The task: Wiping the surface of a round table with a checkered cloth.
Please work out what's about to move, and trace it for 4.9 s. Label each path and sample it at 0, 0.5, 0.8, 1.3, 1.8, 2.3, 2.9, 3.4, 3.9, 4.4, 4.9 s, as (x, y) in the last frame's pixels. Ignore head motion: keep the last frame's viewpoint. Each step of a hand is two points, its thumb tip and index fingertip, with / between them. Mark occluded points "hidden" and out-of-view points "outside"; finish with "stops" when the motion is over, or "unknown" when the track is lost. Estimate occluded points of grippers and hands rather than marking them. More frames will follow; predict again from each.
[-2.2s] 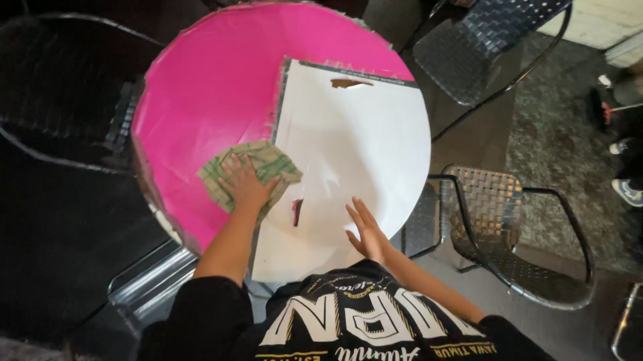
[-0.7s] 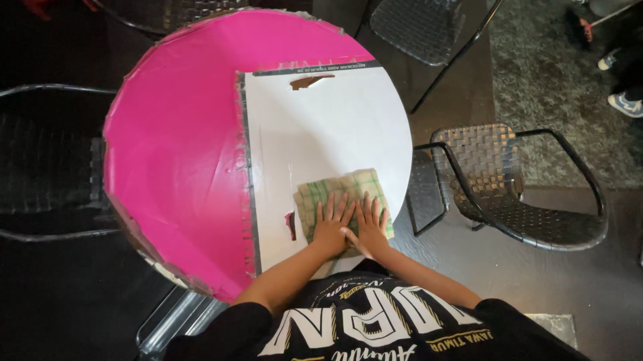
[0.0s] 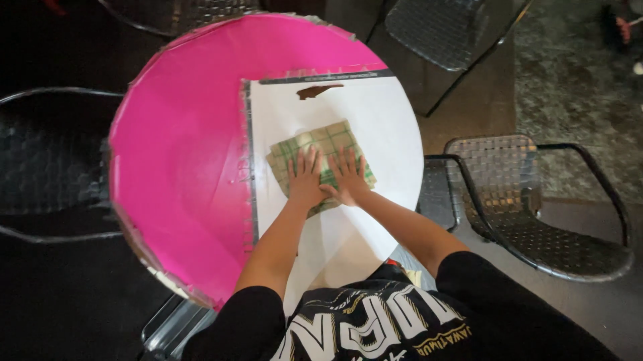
green checkered cloth: (320, 166) (272, 213) (277, 258) (352, 240) (380, 202) (378, 180) (370, 220) (332, 242) (291, 241) (288, 192) (342, 160)
left hand: (330, 193)/(321, 152) (288, 242)/(266, 210) (290, 263)/(276, 250) (363, 273)/(364, 239) (389, 226)/(388, 192) (388, 200)/(382, 168) (386, 246)/(377, 210) (353, 275)/(332, 243) (312, 260)/(286, 237) (308, 205)/(293, 175) (358, 179)/(350, 147)
right hand: (319, 186)/(330, 156) (279, 245)/(275, 210) (303, 284)/(283, 256) (362, 277)/(367, 242) (384, 228)/(392, 196) (381, 207)/(389, 173) (375, 253)/(381, 215) (356, 276)/(336, 241) (318, 262)/(291, 236) (309, 214)/(301, 178) (356, 186)/(360, 154)

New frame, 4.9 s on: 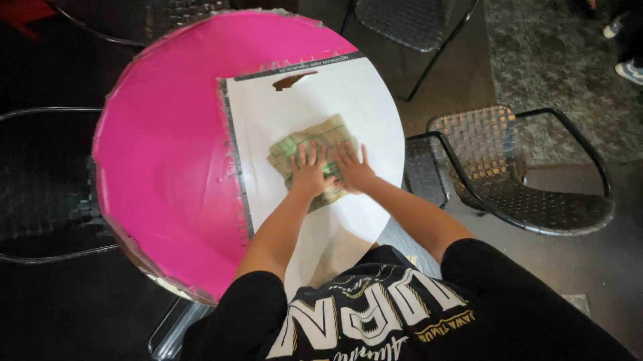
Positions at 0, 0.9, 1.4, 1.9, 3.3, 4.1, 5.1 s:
green checkered cloth: (316, 160) (314, 235) (253, 228) (273, 163) (284, 246) (318, 188) (221, 207)
left hand: (334, 177)/(323, 147) (330, 269)/(314, 237) (271, 231)/(250, 212) (292, 171)/(276, 148) (319, 284)/(285, 250) (341, 212)/(330, 172) (251, 219)/(215, 193)
right hand: (333, 185)/(334, 153) (340, 267)/(313, 236) (284, 241)/(253, 211) (292, 184)/(286, 150) (312, 271)/(283, 249) (334, 206)/(331, 173) (245, 217)/(232, 187)

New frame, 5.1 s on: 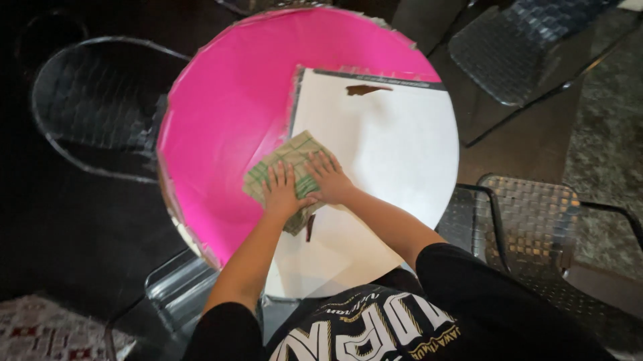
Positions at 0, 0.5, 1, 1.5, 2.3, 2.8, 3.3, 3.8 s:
green checkered cloth: (290, 179) (394, 187) (371, 237) (345, 244) (368, 200) (357, 223) (335, 237) (324, 254)
round pink and white table: (307, 151) (307, 151) (307, 151) (307, 151) (307, 151) (307, 151) (288, 152) (297, 159)
left hand: (315, 202)/(290, 165) (409, 233)/(401, 183) (379, 290)/(375, 241) (359, 285)/(354, 247) (383, 244)/(379, 203) (361, 265)/(365, 226) (336, 274)/(339, 239) (317, 290)/(330, 257)
right hand: (307, 197)/(306, 164) (399, 222)/(410, 184) (378, 272)/(380, 237) (356, 275)/(356, 243) (400, 222)/(389, 191) (377, 248)/(375, 219) (412, 185)/(413, 194) (412, 222)/(410, 231)

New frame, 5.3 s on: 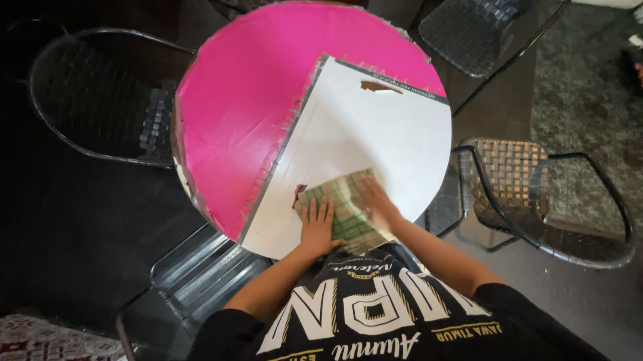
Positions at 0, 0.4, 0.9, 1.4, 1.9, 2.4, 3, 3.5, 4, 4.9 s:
green checkered cloth: (344, 213) (348, 204) (366, 183) (376, 161) (379, 192) (352, 209) (363, 201) (366, 155) (316, 143) (297, 138)
left hand: (345, 244)/(332, 202) (349, 239)/(337, 196) (373, 209)/(360, 164) (387, 181)/(371, 139) (384, 222)/(378, 172) (360, 243)/(348, 199) (375, 230)/(358, 183) (367, 179)/(363, 138) (322, 161)/(310, 123) (312, 160)/(290, 120)
right hand: (363, 209)/(358, 184) (342, 228)/(352, 190) (360, 195)/(376, 160) (371, 168)/(386, 142) (374, 200)/(394, 173) (345, 227)/(354, 192) (361, 209)/(373, 178) (361, 159)/(379, 136) (312, 150)/(326, 123) (307, 152)/(311, 124)

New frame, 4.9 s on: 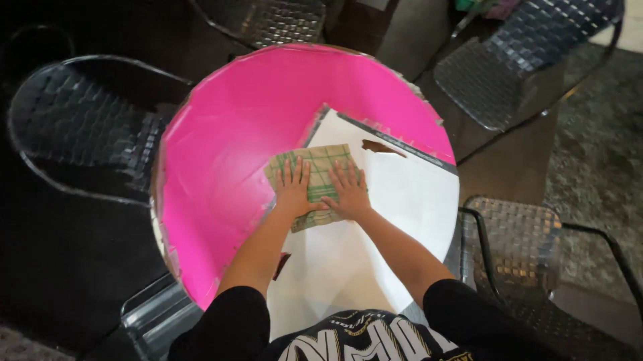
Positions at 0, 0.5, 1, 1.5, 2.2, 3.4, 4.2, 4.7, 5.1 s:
green checkered cloth: (313, 185) (398, 230) (392, 271) (351, 270) (345, 277) (333, 275) (315, 282) (342, 265) (380, 235)
left hand: (327, 210)/(308, 164) (404, 260)/(400, 211) (391, 312)/(398, 267) (353, 314)/(352, 271) (355, 316)/(343, 267) (343, 309)/(323, 265) (325, 318)/(305, 276) (355, 296)/(336, 252) (389, 261)/(377, 215)
right hand: (322, 200)/(330, 170) (401, 247)/(415, 218) (386, 299)/(403, 268) (352, 305)/(356, 265) (369, 311)/(365, 278) (344, 309)/(340, 273) (330, 317)/(325, 280) (361, 293)/(359, 259) (393, 257)/(396, 222)

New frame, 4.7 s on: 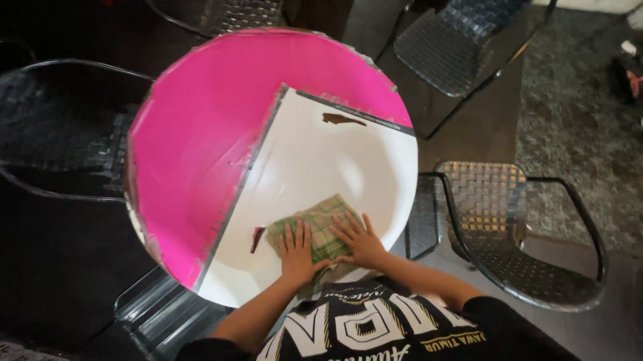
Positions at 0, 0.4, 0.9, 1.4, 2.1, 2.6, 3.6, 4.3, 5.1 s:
green checkered cloth: (315, 237) (348, 204) (319, 180) (277, 202) (278, 197) (351, 160) (347, 246) (341, 243) (299, 261)
left hand: (331, 264)/(307, 224) (359, 227)/(344, 185) (328, 198)/(311, 161) (290, 220)/(265, 187) (278, 238)/(234, 219) (286, 238)/(239, 217) (312, 239)/(296, 213) (326, 273)/(322, 240) (294, 301)/(274, 267)
right hand: (336, 261)/(330, 228) (363, 223)/(363, 190) (334, 197)/(334, 168) (300, 220)/(291, 189) (276, 213)/(267, 183) (345, 171)/(351, 144) (328, 272)/(332, 241) (335, 255)/(346, 225) (320, 297)/(314, 262)

